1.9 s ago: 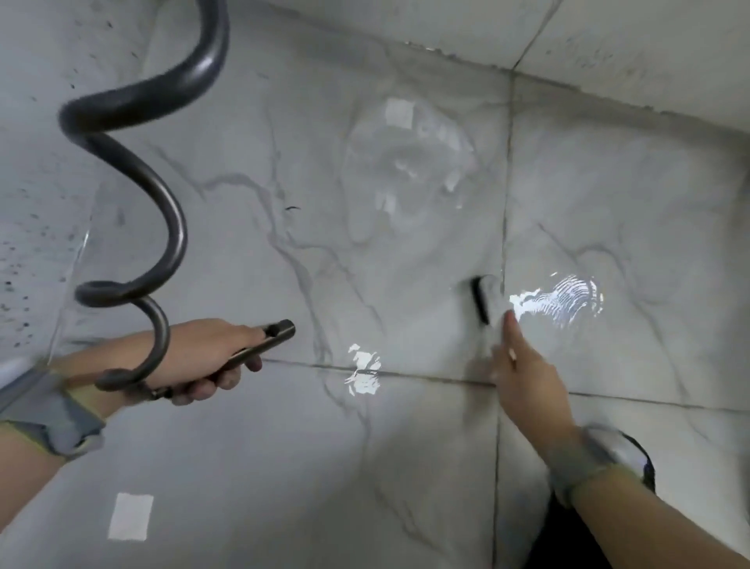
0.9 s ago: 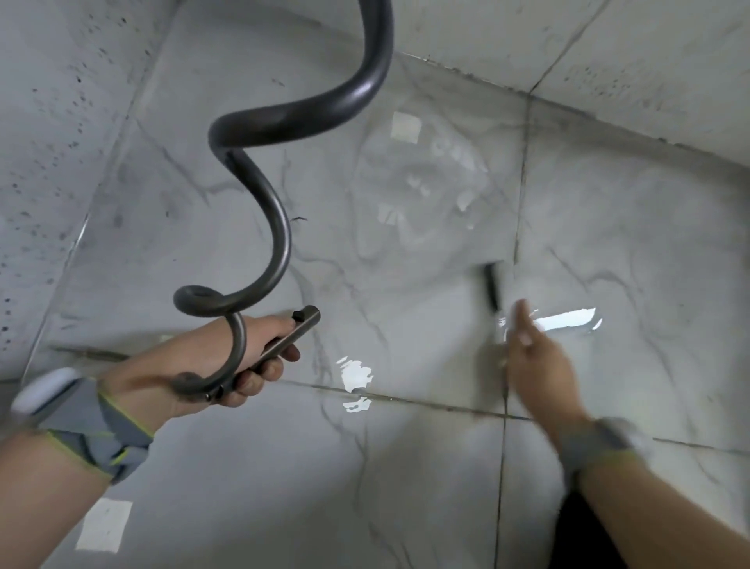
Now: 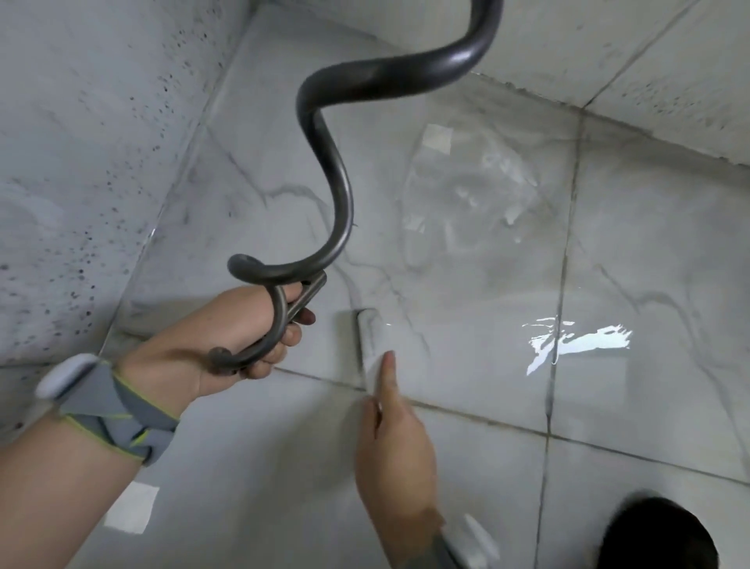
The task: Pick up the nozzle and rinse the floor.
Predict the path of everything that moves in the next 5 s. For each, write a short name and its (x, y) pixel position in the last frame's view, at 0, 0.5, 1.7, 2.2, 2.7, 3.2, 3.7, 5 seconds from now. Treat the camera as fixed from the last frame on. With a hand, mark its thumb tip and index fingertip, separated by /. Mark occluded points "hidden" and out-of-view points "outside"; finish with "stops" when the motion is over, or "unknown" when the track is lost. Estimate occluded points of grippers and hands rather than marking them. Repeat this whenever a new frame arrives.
metal spray nozzle with coiled hose: (298, 305) (221, 305) (258, 297) (261, 280) (315, 291) (297, 292) (304, 348) (346, 347)
white scrub brush with black bristles: (373, 350) (515, 357) (424, 286) (275, 224) (563, 287) (448, 244) (562, 355) (436, 408)
left hand: (306, 281)/(310, 322) (244, 265)/(255, 292) (287, 253)/(298, 293) (277, 237)/(287, 265) (338, 247)/(337, 279) (315, 265)/(328, 291) (309, 322)/(307, 356) (363, 325)/(364, 359)
right hand: (376, 399)/(398, 348) (489, 383)/(512, 367) (441, 327)/(458, 288) (293, 300)/(301, 248) (559, 317)/(571, 297) (462, 282)/(478, 248) (551, 387)/(548, 387) (452, 455)/(461, 400)

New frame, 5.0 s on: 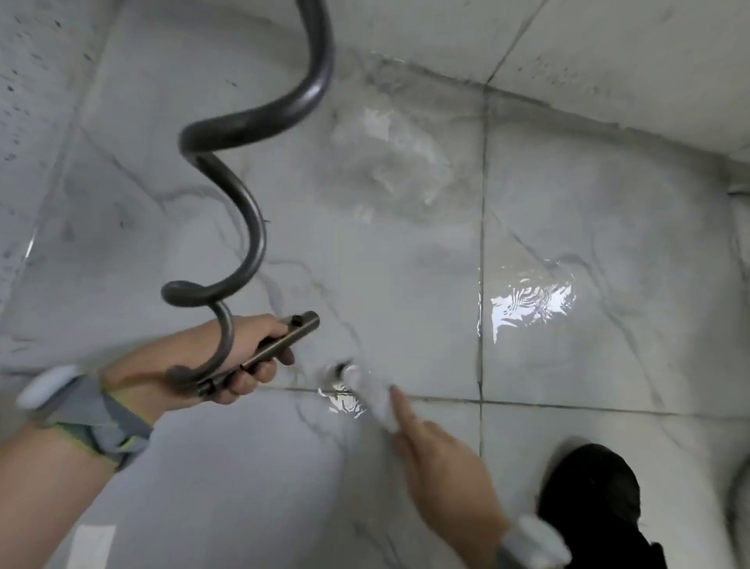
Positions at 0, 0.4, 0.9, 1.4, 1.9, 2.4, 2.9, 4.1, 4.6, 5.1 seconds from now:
metal spray nozzle with coiled hose: (270, 350) (209, 352) (132, 402) (39, 457) (34, 522) (71, 474) (150, 412) (251, 345) (330, 399) (229, 387)
white scrub brush with black bristles: (370, 395) (376, 335) (349, 268) (118, 403) (65, 279) (222, 174) (243, 237) (361, 286) (330, 217) (370, 284)
left hand: (285, 324)/(292, 359) (214, 325)/(227, 363) (122, 396)/(149, 404) (28, 455)/(72, 463) (23, 522)/(79, 523) (57, 477)/(107, 482) (143, 414)/(177, 423) (249, 343)/(268, 358) (322, 393)/(339, 413) (226, 391)/(245, 409)
right hand: (390, 438)/(393, 384) (374, 379)/(383, 336) (431, 261)/(427, 262) (130, 436)/(148, 375) (108, 295)/(99, 255) (239, 203)/(245, 179) (284, 244)/(281, 213) (394, 313)/(395, 300) (355, 234)/(359, 206) (395, 298)/(387, 262)

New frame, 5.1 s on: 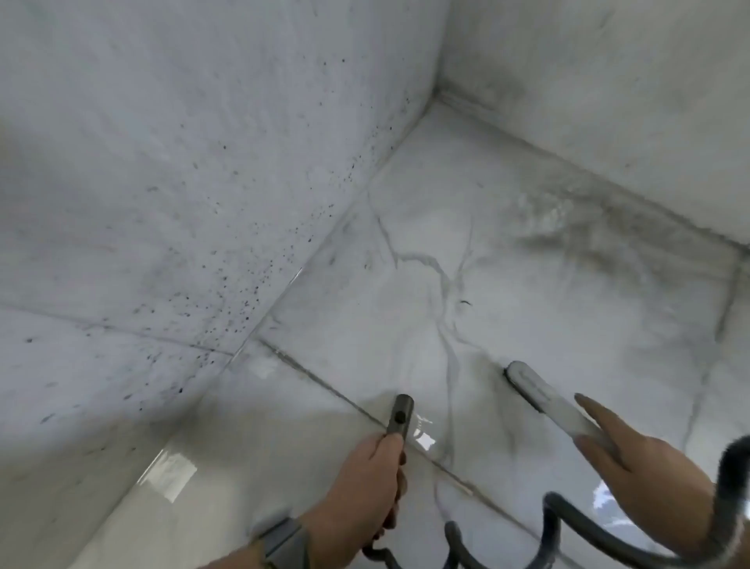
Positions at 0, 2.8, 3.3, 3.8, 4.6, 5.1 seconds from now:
metal spray nozzle with coiled hose: (396, 434) hidden (365, 274) (351, 274) (338, 272) (331, 270)
white scrub brush with black bristles: (551, 404) hidden (481, 243) (440, 252) (496, 200) (597, 216)

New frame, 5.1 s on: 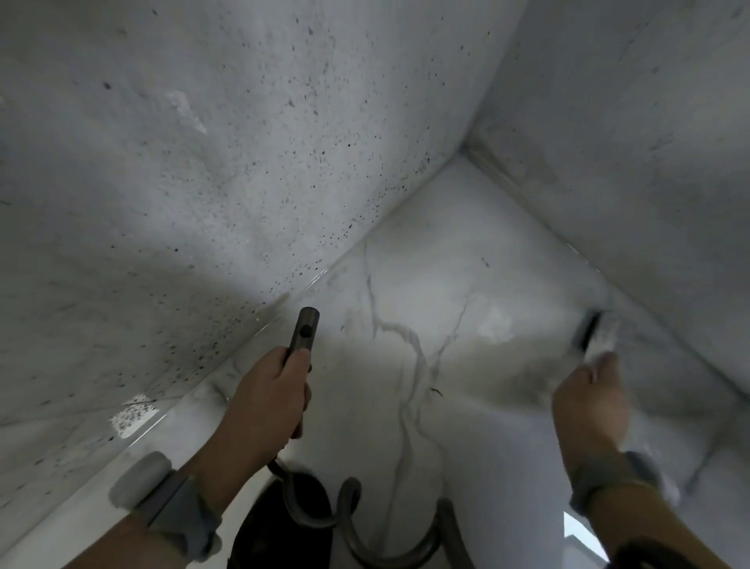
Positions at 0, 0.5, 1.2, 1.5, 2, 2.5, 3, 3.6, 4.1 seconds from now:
metal spray nozzle with coiled hose: (300, 348) (294, 356) (292, 351) (295, 347) (319, 346) (362, 336) (362, 319) (382, 312) (374, 312)
white scrub brush with black bristles: (600, 343) (460, 288) (493, 263) (454, 260) (392, 255) (395, 277) (436, 201) (499, 228) (612, 310)
left hand: (304, 352)/(316, 370) (295, 356)/(309, 376) (294, 353)/(307, 374) (296, 351)/(309, 369) (323, 352)/(335, 373) (363, 334)/(370, 361) (361, 320)/(366, 343) (384, 310)/(390, 335) (376, 311)/(383, 339)
right hand: (583, 369)/(609, 346) (480, 321)/(490, 290) (487, 293)/(505, 271) (356, 333)/(339, 302) (411, 287)/(415, 254) (413, 305)/(416, 270) (434, 229)/(451, 204) (493, 267)/(514, 246) (589, 331)/(609, 323)

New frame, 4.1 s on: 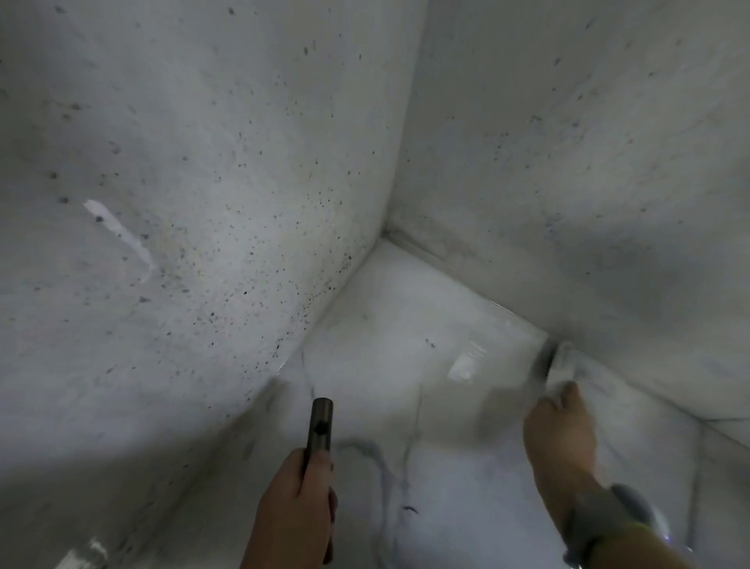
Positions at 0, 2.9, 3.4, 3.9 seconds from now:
metal spray nozzle with coiled hose: (319, 446) (339, 385) (285, 412) (313, 419)
white scrub brush with black bristles: (560, 372) hidden (317, 352) (457, 302)
left hand: (320, 445)/(335, 476) (343, 384)/(346, 408) (283, 410)/(301, 438) (314, 417)/(328, 441)
right hand: (546, 401)/(562, 384) (363, 444)/(354, 399) (309, 388)/(323, 352) (462, 340)/(474, 310)

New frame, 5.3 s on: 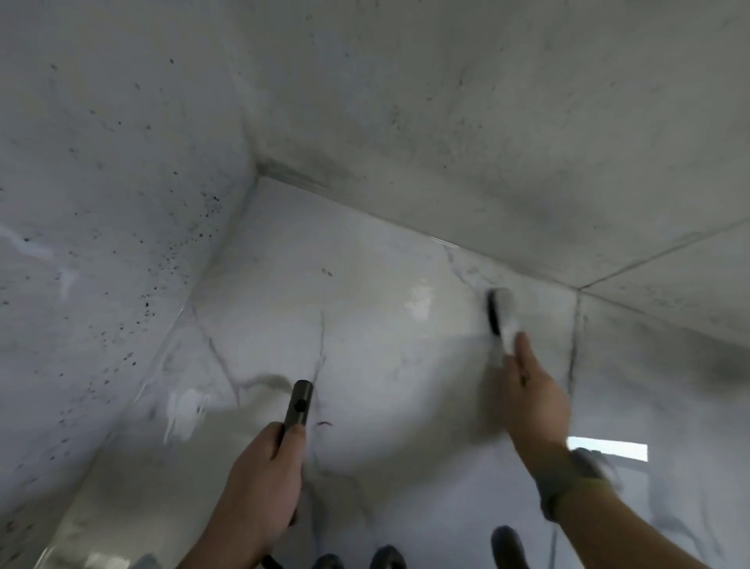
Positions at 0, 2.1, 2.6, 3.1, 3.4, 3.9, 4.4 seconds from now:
metal spray nozzle with coiled hose: (295, 420) (393, 449) (315, 359) (315, 379) (270, 327) (300, 286) (383, 347)
white scrub brush with black bristles: (505, 323) (444, 409) (497, 402) (622, 424) (491, 454) (438, 433) (435, 448)
left hand: (295, 421)/(301, 453) (396, 445)/(401, 479) (334, 349)/(326, 374) (338, 383)/(317, 411) (291, 319)/(288, 349) (305, 272)/(305, 301) (398, 341)/(386, 364)
right hand: (513, 355)/(523, 329) (459, 455)/(464, 418) (499, 453)/(512, 415) (625, 452)/(616, 452) (503, 497)/(512, 476) (434, 479)/(451, 455) (431, 494)/(458, 459)

